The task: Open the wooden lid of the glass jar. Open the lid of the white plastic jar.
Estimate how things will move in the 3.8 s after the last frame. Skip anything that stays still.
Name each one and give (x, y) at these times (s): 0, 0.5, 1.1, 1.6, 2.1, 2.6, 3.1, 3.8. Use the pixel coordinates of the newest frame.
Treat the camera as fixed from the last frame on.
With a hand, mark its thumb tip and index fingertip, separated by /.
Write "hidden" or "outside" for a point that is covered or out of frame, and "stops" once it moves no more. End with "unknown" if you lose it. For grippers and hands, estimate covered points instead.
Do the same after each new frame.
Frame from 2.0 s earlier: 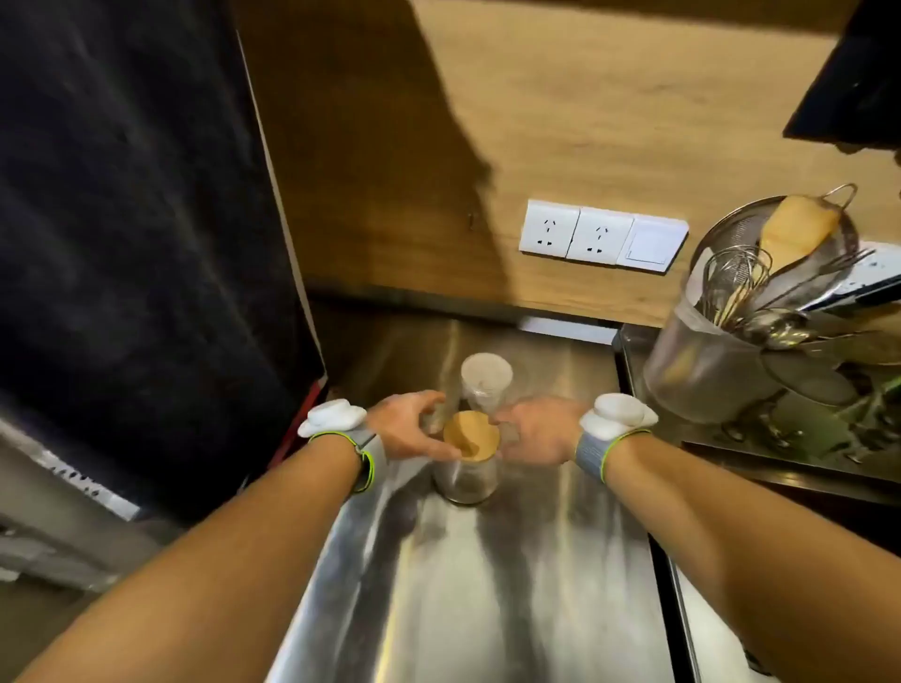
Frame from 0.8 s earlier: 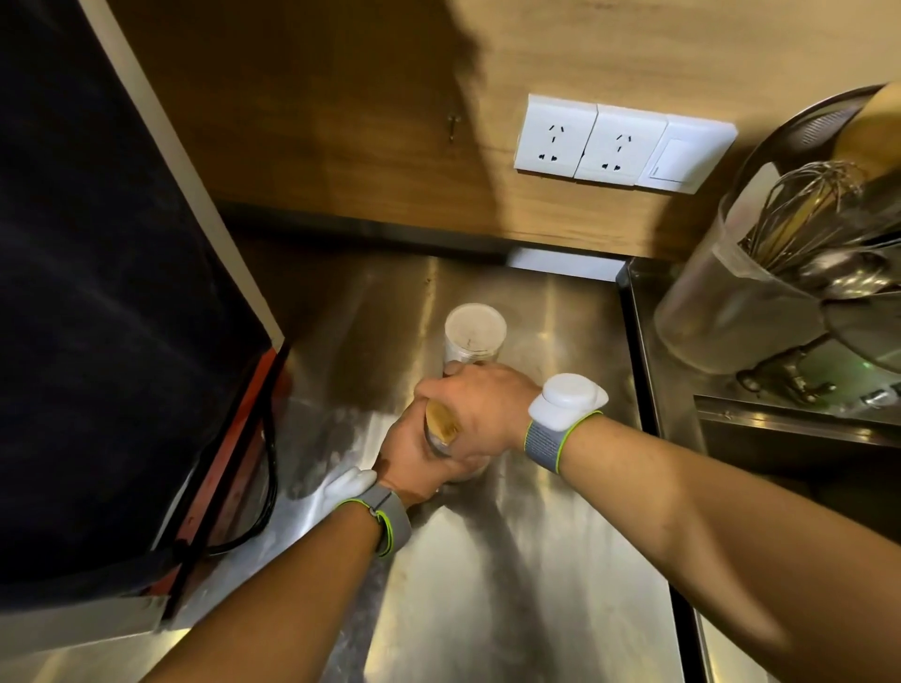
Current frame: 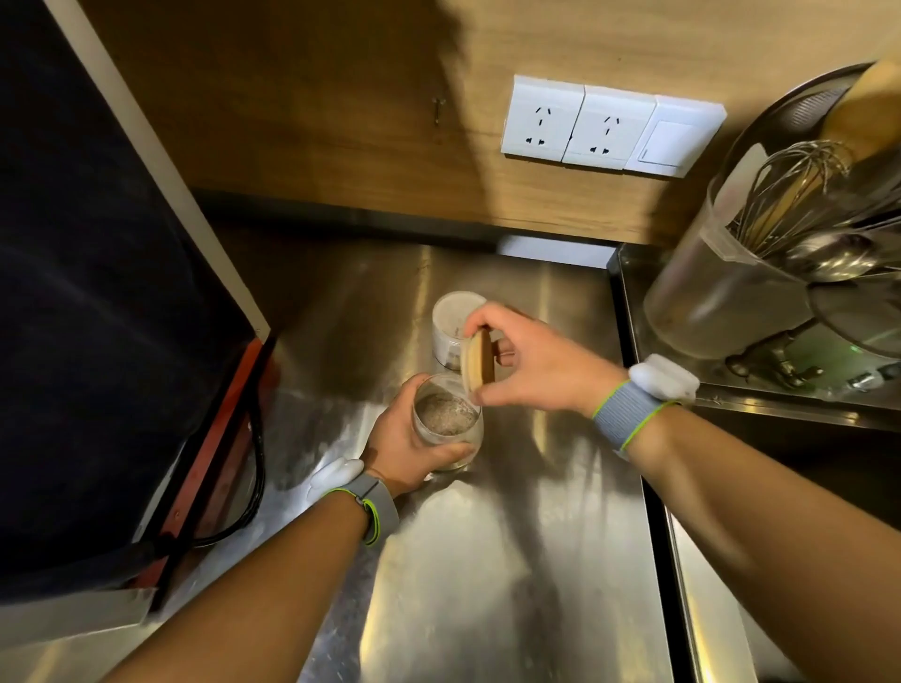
round wooden lid: (477, 365) (517, 423) (510, 440) stops
translucent plastic lid: (459, 313) (459, 313) (459, 313) (459, 313) (462, 312) (448, 315) (496, 294) (511, 362)
left hand: (474, 448)/(443, 380) (474, 448)/(442, 379) (471, 450)/(440, 379) (473, 450)/(438, 372) (427, 370)/(401, 327) (466, 362)/(449, 313) (472, 359)/(456, 306) (473, 357)/(456, 305)
right hand: (469, 399)/(464, 338) (507, 459)/(522, 414) (501, 478)/(510, 421) (499, 461)/(523, 432) (459, 336)/(476, 297) (438, 338)/(445, 286) (476, 316)/(487, 274) (500, 389)/(527, 329)

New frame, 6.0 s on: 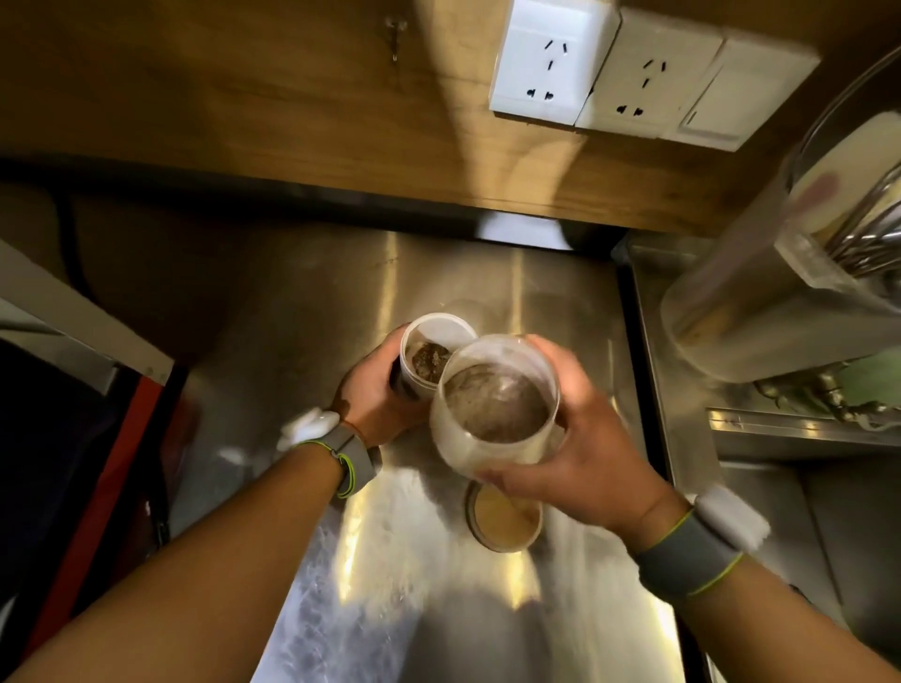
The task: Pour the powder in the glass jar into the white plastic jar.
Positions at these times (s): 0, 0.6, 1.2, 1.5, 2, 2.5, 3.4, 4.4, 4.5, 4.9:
glass jar: (494, 407) (501, 319) (494, 315) (479, 314) (465, 303) (457, 304) (459, 297) (472, 428) (461, 437) (429, 498)
left hand: (450, 391)/(440, 333) (455, 398)/(431, 322) (456, 398)/(435, 323) (457, 398)/(432, 320) (455, 398)/(422, 323) (459, 391)/(435, 322) (459, 396)/(426, 323) (427, 370)/(431, 333) (428, 356)/(435, 349) (455, 402)/(430, 327)
right hand: (474, 474)/(504, 338) (512, 370)/(494, 262) (511, 304)/(467, 278) (493, 307)/(457, 281) (469, 310)/(438, 288) (452, 315)/(436, 294) (459, 319)/(423, 286) (452, 487)/(496, 370) (444, 497)/(487, 376) (421, 551)/(441, 437)

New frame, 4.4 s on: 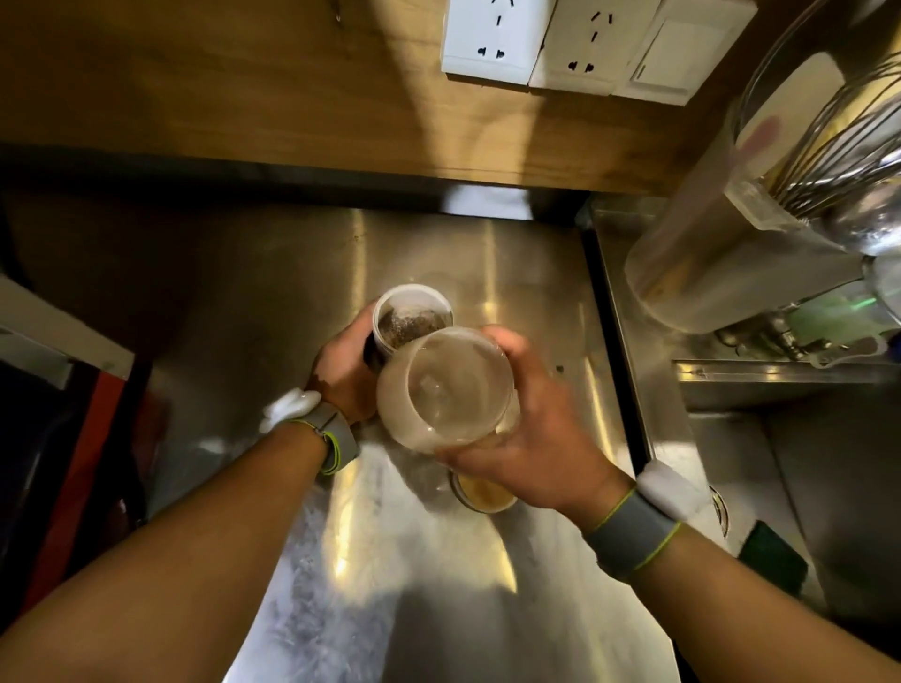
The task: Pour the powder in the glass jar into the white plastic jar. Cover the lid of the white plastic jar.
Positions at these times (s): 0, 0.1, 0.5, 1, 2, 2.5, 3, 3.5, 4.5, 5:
glass jar: (448, 391) (438, 402) (411, 465) (401, 467) stops
translucent plastic lid: (475, 371) (475, 371) (475, 371) (475, 371) (475, 312) (418, 314) (413, 319) (403, 330) (399, 306) (396, 317)
left hand: (401, 343)/(402, 307) (400, 329)/(408, 322) (432, 372)/(401, 300) (433, 369)/(400, 299) (437, 366)/(406, 292) (433, 366)/(405, 293) (435, 366)/(401, 288) (433, 370)/(399, 324) (433, 368)/(409, 306) (437, 365)/(405, 290)
right hand: (432, 449)/(466, 331) (425, 459)/(458, 338) (407, 515)/(418, 404) (401, 521)/(401, 406) (470, 358)/(467, 273) (418, 339)/(443, 307) (405, 303)/(410, 287) (415, 358)/(360, 316) (397, 310)/(423, 295) (410, 295)/(420, 279)

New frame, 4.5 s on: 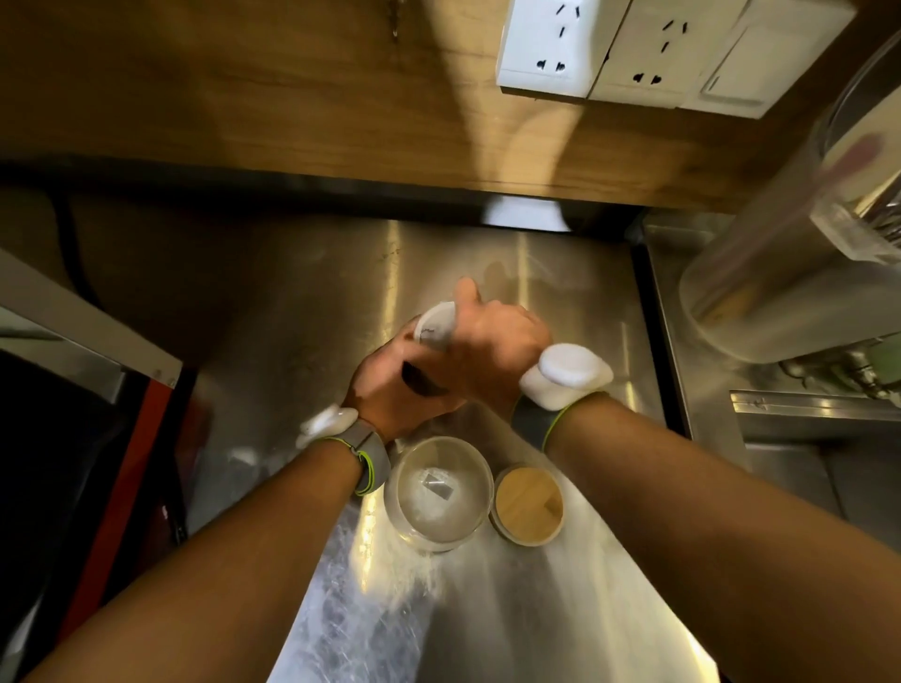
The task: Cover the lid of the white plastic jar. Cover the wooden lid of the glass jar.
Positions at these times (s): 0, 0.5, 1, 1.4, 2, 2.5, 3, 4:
round wooden lid: (528, 506) (528, 506) (528, 506) (528, 506) (507, 502) (548, 480) (443, 496) (411, 489)
glass jar: (438, 493) (438, 493) (438, 493) (438, 493) (439, 495) (441, 501) (432, 522) (433, 518)
translucent plastic lid: (442, 325) (439, 337) (437, 334) (456, 340) stops
left hand: (473, 390)/(451, 324) (477, 387)/(448, 309) (470, 387)/(448, 308) (421, 406)/(404, 347) (469, 567)/(419, 440) (474, 562)/(438, 456) (472, 555)/(433, 453) (470, 560)/(425, 450)
right hand: (439, 329)/(467, 314) (455, 316)/(465, 297) (446, 346)/(445, 311) (472, 344)/(492, 308) (504, 556)/(506, 486) (524, 517)/(534, 448) (438, 562)/(478, 498) (391, 548)/(423, 448)

